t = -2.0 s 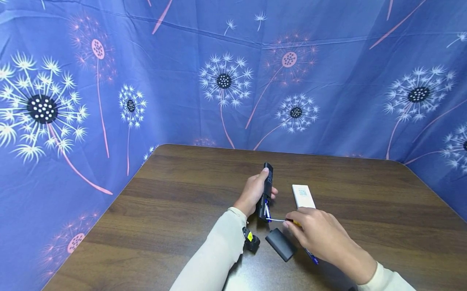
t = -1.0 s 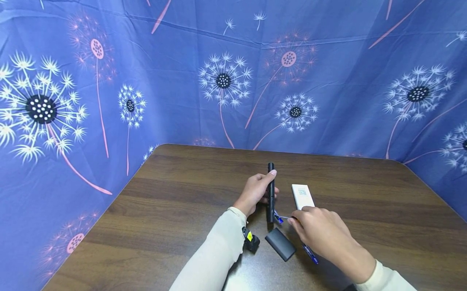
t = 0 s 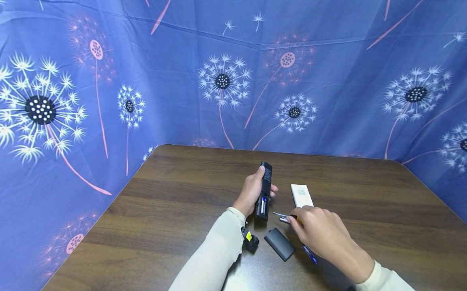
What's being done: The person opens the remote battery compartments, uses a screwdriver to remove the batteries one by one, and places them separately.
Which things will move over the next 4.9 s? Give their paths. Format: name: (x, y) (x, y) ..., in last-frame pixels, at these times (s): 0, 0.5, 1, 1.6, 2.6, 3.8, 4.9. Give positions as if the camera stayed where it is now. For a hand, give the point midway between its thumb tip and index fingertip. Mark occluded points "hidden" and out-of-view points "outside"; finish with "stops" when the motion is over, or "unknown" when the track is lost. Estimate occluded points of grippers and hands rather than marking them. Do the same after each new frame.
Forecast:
yellow-handled screwdriver: (295, 217) (292, 214) (292, 210) (289, 205) stops
right hand: (296, 221) (291, 216) (290, 211) (289, 205) (287, 204) (286, 207) (286, 209)

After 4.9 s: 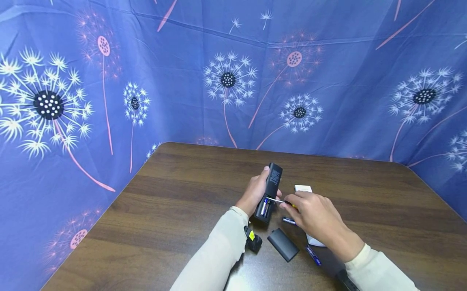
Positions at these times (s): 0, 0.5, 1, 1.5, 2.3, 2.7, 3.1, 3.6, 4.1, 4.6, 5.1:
yellow-handled screwdriver: (292, 205) (293, 207) (293, 208) (293, 208) (295, 209) (297, 209) (298, 209) (299, 209) (301, 210) (303, 213) (304, 216)
right hand: (290, 209) (292, 212) (295, 215) (293, 213) (294, 212) (295, 212) (296, 213) (298, 213) (300, 213) (301, 216) (304, 221)

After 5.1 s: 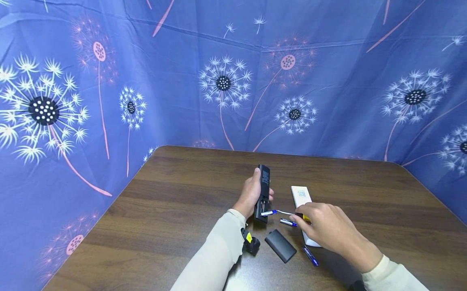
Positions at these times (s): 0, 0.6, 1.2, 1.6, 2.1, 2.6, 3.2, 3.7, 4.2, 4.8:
yellow-handled screwdriver: (300, 216) (300, 219) (299, 219) (301, 219) (307, 216) (317, 213) (327, 212) (338, 211) (345, 210) (355, 210)
blue and silver battery: (269, 213) (278, 227) (284, 230) stops
right hand: (300, 221) (299, 223) (298, 224) (300, 224) (307, 220) (317, 215) (326, 213) (334, 212) (343, 211) (353, 211)

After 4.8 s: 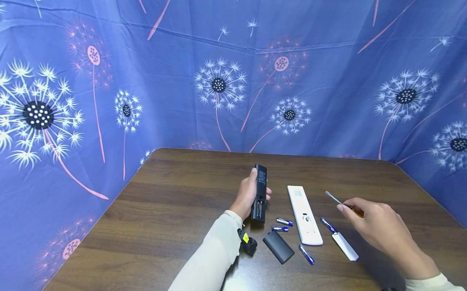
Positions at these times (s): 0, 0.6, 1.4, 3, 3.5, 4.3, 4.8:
black remote control: (260, 194) (259, 194) (259, 195) (261, 193) (258, 196) (263, 203) (261, 207)
yellow-handled screwdriver: (350, 208) (354, 210) (364, 228) (359, 232) (358, 233) (365, 235) (364, 235)
left hand: (265, 175) (265, 176) (264, 176) (264, 173) (263, 178) (264, 185) (264, 192)
right hand: (347, 209) (355, 214) (365, 217) (362, 219) (367, 218) stops

